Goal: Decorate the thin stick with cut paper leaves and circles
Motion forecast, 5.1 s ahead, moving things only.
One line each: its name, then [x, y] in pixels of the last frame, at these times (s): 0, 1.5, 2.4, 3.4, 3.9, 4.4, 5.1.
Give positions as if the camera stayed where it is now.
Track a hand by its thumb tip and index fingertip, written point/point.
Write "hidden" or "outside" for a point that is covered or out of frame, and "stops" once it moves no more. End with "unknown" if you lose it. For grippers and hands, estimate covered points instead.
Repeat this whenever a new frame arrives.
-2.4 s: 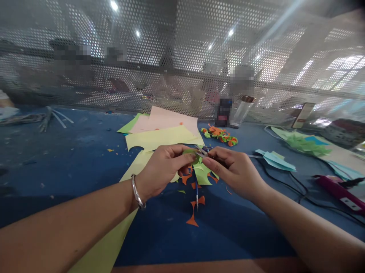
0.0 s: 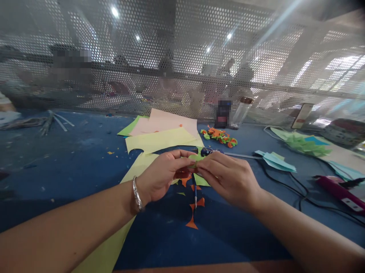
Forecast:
green paper cutout: [196, 159] [197, 158] [195, 167] [193, 174] [193, 163] [197, 159] [198, 160]
left hand: [199, 159]/[197, 159] [202, 165]/[202, 162] [196, 173]/[193, 175] [192, 176]/[196, 174] [194, 162]/[188, 161] [199, 162]/[198, 153] [203, 166]/[204, 156]
right hand: [203, 170]/[196, 170] [201, 162]/[204, 161] [201, 174]/[204, 176] [201, 178]/[205, 180] [200, 171]/[195, 168] [202, 167]/[201, 168] [201, 163]/[202, 164]

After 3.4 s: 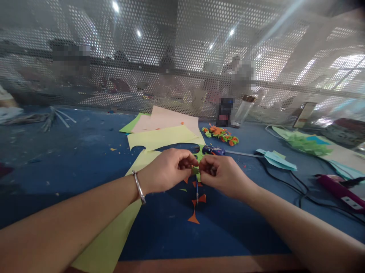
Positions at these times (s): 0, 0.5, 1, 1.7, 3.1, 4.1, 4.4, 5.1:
green paper cutout: [195, 170] [195, 160] [200, 155] [201, 156] [202, 160] [201, 168] [195, 175] [187, 195]
yellow paper circle: hidden [176, 176] [176, 176] hidden hidden hidden [174, 175] [185, 160]
left hand: [195, 172]/[199, 170] [196, 158]/[190, 157] [201, 158]/[200, 150] [206, 162]/[206, 152] [205, 163]/[208, 164] [205, 169]/[205, 179] [180, 172]/[181, 166] [193, 161]/[188, 156]
right hand: [203, 174]/[207, 177] [202, 167]/[198, 164] [204, 163]/[203, 164] [204, 159]/[205, 161] [205, 162]/[206, 163] [202, 163]/[207, 168] [198, 173]/[201, 176] [199, 172]/[195, 170]

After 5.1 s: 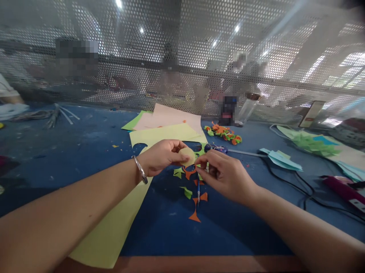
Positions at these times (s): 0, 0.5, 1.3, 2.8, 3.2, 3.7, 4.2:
small scissors: hidden hidden [205, 171] hidden hidden [213, 174] [214, 174]
yellow paper circle: [186, 157] [195, 157] [199, 158] [201, 160] [203, 162] [199, 157] [196, 155]
left hand: [195, 158]/[190, 154] [203, 158]/[202, 161] [206, 161]/[208, 164] [198, 166]/[197, 171] [199, 169]/[198, 173] [197, 164]/[191, 168] [195, 161]/[188, 165]
right hand: [201, 170]/[197, 167] [204, 164]/[203, 167] [205, 160]/[206, 163] [205, 165]/[206, 167] [209, 168]/[211, 170] [213, 164]/[213, 166] [214, 161]/[213, 165]

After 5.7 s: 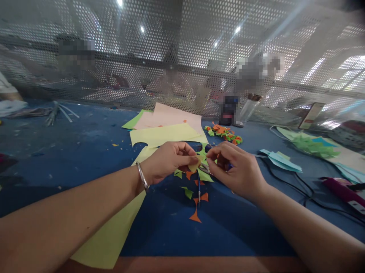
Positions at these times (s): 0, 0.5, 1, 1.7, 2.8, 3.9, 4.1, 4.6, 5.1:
yellow paper circle: [194, 164] [198, 155] [204, 157] [202, 157] [198, 159] [198, 161] [199, 160] [202, 157] [205, 154]
left hand: [203, 160]/[196, 159] [201, 153]/[201, 149] [209, 155]/[210, 161] [204, 161]/[207, 165] [206, 166]/[206, 169] [208, 168]/[200, 174] [207, 166]/[201, 173] [204, 160]/[196, 171] [206, 154]/[201, 161]
right hand: [211, 162]/[209, 162] [208, 164]/[200, 162] [210, 161]/[209, 159] [206, 160]/[207, 161] [206, 159]/[205, 160] [204, 161]/[205, 163] [204, 160]/[204, 163] [205, 159]/[205, 162] [207, 156]/[207, 159]

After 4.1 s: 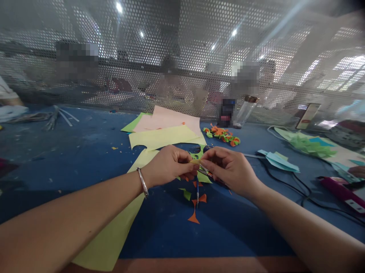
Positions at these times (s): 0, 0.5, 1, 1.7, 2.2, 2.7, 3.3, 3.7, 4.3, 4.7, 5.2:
yellow paper circle: [197, 162] [199, 159] [202, 156] [200, 154] [198, 157] [200, 152] [200, 152] [199, 151] [199, 153] stops
left hand: [204, 168]/[199, 174] [201, 161]/[194, 173] [203, 156]/[199, 163] [200, 150]/[197, 154] [200, 152]/[197, 152] [202, 157]/[201, 153] [202, 158]/[201, 152] [201, 156]/[199, 150] [201, 157]/[199, 152] [198, 153]/[197, 154] [199, 154]/[198, 154]

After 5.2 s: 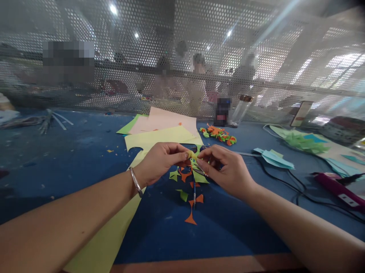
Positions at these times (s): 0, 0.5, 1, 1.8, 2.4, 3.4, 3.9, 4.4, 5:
small scissors: [202, 172] hidden hidden hidden hidden [210, 175] [209, 175] [207, 174] [204, 173]
green paper cutout: [183, 196] [183, 196] [183, 196] [183, 196] [183, 196] [191, 169] [195, 157] [196, 158] [194, 161]
left hand: [194, 155]/[193, 156] [194, 157]/[195, 156] [198, 158]/[193, 159] [194, 162]/[192, 160] [194, 157]/[191, 157] [191, 156]/[189, 148] [192, 154]/[192, 155] stops
right hand: [200, 163]/[199, 161] [199, 163]/[198, 162] [197, 165]/[199, 164] [198, 163]/[200, 167] [198, 164]/[199, 168] [202, 158]/[203, 161] [201, 159]/[201, 161] [200, 161]/[203, 160] [200, 162]/[200, 164]

